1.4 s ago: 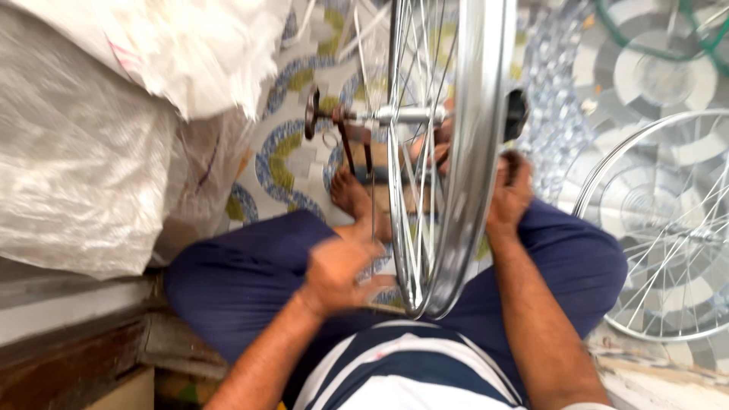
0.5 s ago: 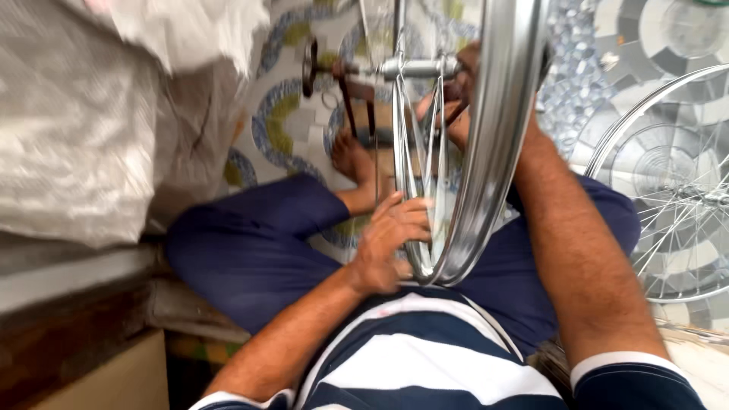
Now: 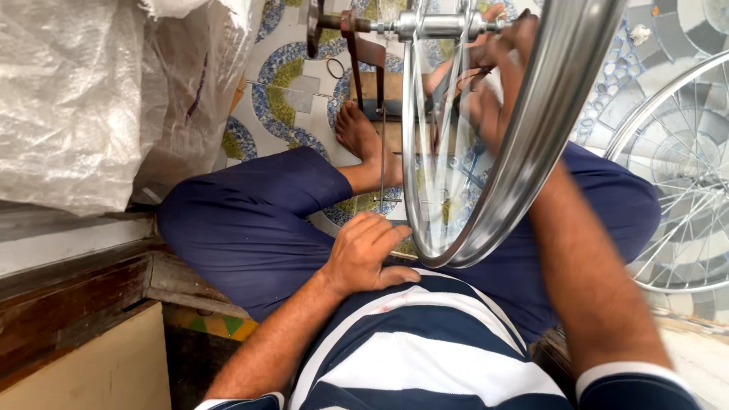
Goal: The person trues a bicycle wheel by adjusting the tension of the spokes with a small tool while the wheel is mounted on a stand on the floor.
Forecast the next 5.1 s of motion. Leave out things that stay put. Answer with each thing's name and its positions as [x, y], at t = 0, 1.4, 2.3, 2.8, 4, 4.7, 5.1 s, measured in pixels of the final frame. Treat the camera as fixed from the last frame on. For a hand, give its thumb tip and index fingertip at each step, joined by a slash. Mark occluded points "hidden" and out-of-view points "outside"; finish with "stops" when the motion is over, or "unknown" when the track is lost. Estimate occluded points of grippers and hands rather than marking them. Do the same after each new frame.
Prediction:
silver spoked bicycle wheel: [478, 80] [422, 67] [487, 58] [487, 59] [537, 10] [456, 36] [446, 39]
left hand: [420, 279]/[405, 230] [437, 261]/[430, 251] [426, 189]/[413, 148] [430, 184]/[421, 145] [427, 161]/[420, 141] [451, 203]/[440, 148] [451, 205]/[441, 156]
right hand: [484, 90]/[484, 66] [439, 196]/[434, 209] [429, 203]/[435, 201] [442, 180]/[447, 177] [473, 194]/[466, 180] [513, 94]/[512, 74] [496, 50]/[498, 27]

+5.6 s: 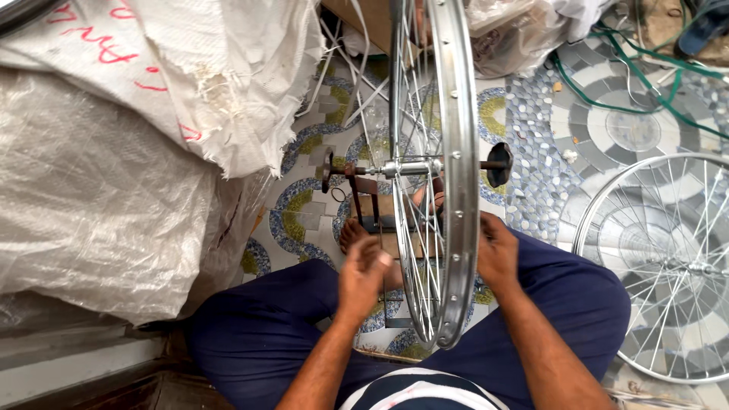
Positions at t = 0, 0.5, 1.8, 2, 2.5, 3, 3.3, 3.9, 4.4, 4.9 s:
silver spoked bicycle wheel: [433, 167] [427, 170] [422, 168] [424, 168] [434, 164] [441, 181] [438, 180] [436, 185] [434, 182] [439, 183]
small round metal spoke wrench: hidden hidden hidden hidden hidden [439, 282] [434, 280] [431, 280] [432, 280] [419, 280]
left hand: [392, 263]/[379, 240] [422, 297]/[399, 261] [414, 328]/[415, 315] [414, 326]/[415, 315] [352, 260]/[365, 246] [390, 252]/[385, 239] [408, 255]/[397, 229] [395, 249]/[398, 240] [408, 262]/[411, 255] [408, 263]/[411, 256]
right hand: [471, 222]/[472, 210] [485, 165]/[494, 146] [492, 167]/[508, 146] [492, 166]/[510, 144] [470, 249]/[456, 244] [434, 279]/[434, 271] [432, 278]/[432, 273] [428, 278]/[423, 272] [429, 278]/[424, 271] [422, 279]/[418, 264]

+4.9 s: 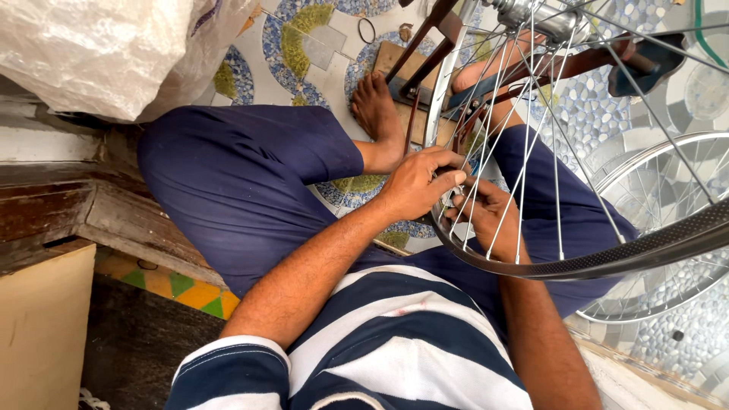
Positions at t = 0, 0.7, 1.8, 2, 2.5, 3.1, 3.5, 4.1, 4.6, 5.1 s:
silver spoked bicycle wheel: [564, 85] [565, 87] [563, 72] [505, 62] [546, 105] [567, 98] [568, 99] [615, 69] [518, 39] [512, 36]
small round metal spoke wrench: [451, 198] [445, 207] [518, 201] [532, 200] [496, 209] [459, 218] [451, 224] [484, 198] [510, 177] [540, 184]
left hand: [462, 177]/[463, 168] [460, 178]/[462, 168] [451, 239]/[462, 224] [443, 216]/[450, 207] [451, 211]/[449, 192] [488, 200]/[472, 147] [481, 198]/[470, 146] [475, 202]/[467, 152] [453, 207]/[457, 166] [465, 211]/[458, 199]
right hand: [458, 198]/[457, 179] [452, 210]/[455, 195] [505, 268]/[512, 237] [530, 200]/[532, 177] [452, 212]/[448, 196] [470, 213]/[463, 199] [455, 214]/[455, 205] [444, 225]/[450, 200] [510, 189]/[513, 172] [544, 191]/[543, 175]

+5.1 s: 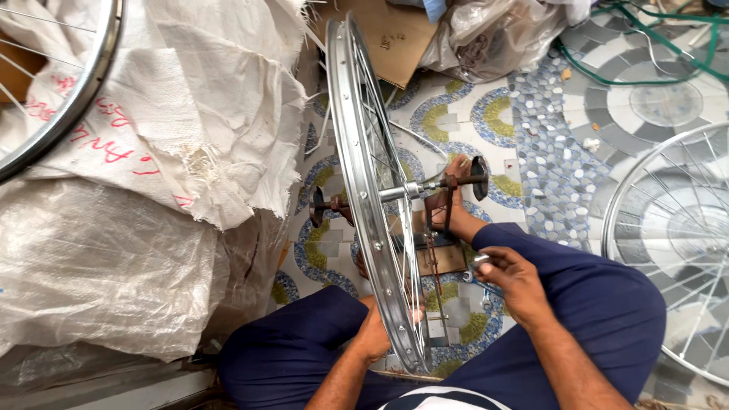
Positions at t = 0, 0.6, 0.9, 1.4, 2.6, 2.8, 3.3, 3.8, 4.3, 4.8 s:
left hand: [415, 312]/[415, 303] [412, 371]/[410, 350] [412, 372]/[409, 354] [397, 388]/[378, 356] [375, 346]/[378, 336] [372, 346]/[376, 338] [367, 327]/[374, 317] [316, 136]/[324, 107] [371, 323]/[387, 314] [412, 368]/[394, 345]
right hand: [483, 265]/[480, 252] [459, 189]/[480, 169] [461, 188]/[479, 170] [462, 187]/[479, 170] [460, 188]/[477, 171] [459, 186]/[476, 170] [445, 308]/[449, 321] [444, 313]/[447, 323] [444, 317]/[444, 313] [452, 304]/[458, 292]

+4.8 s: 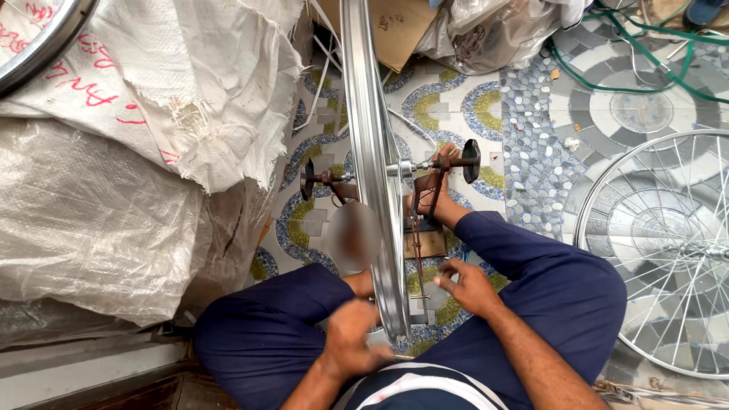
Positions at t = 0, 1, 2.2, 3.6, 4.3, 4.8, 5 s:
silver spoked bicycle wheel: [378, 170] [371, 169] [382, 167] [371, 166] [371, 166] [376, 173] [407, 198]
left hand: [397, 336]/[380, 314] [397, 340]/[392, 333] [367, 216]/[326, 179] [349, 285]/[331, 276] [350, 280]/[330, 274] [382, 325]/[371, 300] [400, 341]/[392, 316]
right hand: [434, 282]/[440, 271] [437, 185]/[442, 172] [414, 196]/[427, 166] [444, 262]/[452, 249] [439, 271]/[444, 256] [437, 268]/[441, 253] [439, 276]/[441, 266]

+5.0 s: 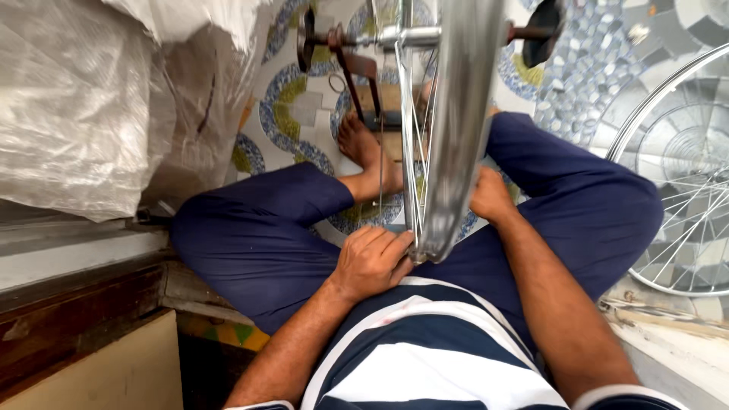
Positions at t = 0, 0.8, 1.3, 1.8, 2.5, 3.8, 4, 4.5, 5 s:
silver spoked bicycle wheel: [450, 85] [479, 92] [462, 92] [415, 76] [494, 73] [506, 63] [507, 65] [504, 66] [497, 60]
small round metal spoke wrench: hidden hidden hidden hidden [487, 191] [443, 195] [437, 199] [443, 208] [449, 217]
left hand: [415, 261]/[409, 235] [437, 276]/[426, 250] [421, 249]/[424, 229] [434, 254]/[424, 246] [425, 178]/[412, 137] [439, 174]/[436, 139] [438, 174]/[435, 139] [437, 174]/[434, 139] [438, 179]/[436, 149]
right hand: [453, 189]/[455, 178] [451, 209]/[443, 209] [450, 211]/[442, 202] [451, 196]/[447, 210] [488, 177]/[481, 172] [447, 188]/[446, 188] [439, 194]/[440, 184] [412, 200]/[418, 168] [442, 219]/[443, 200]

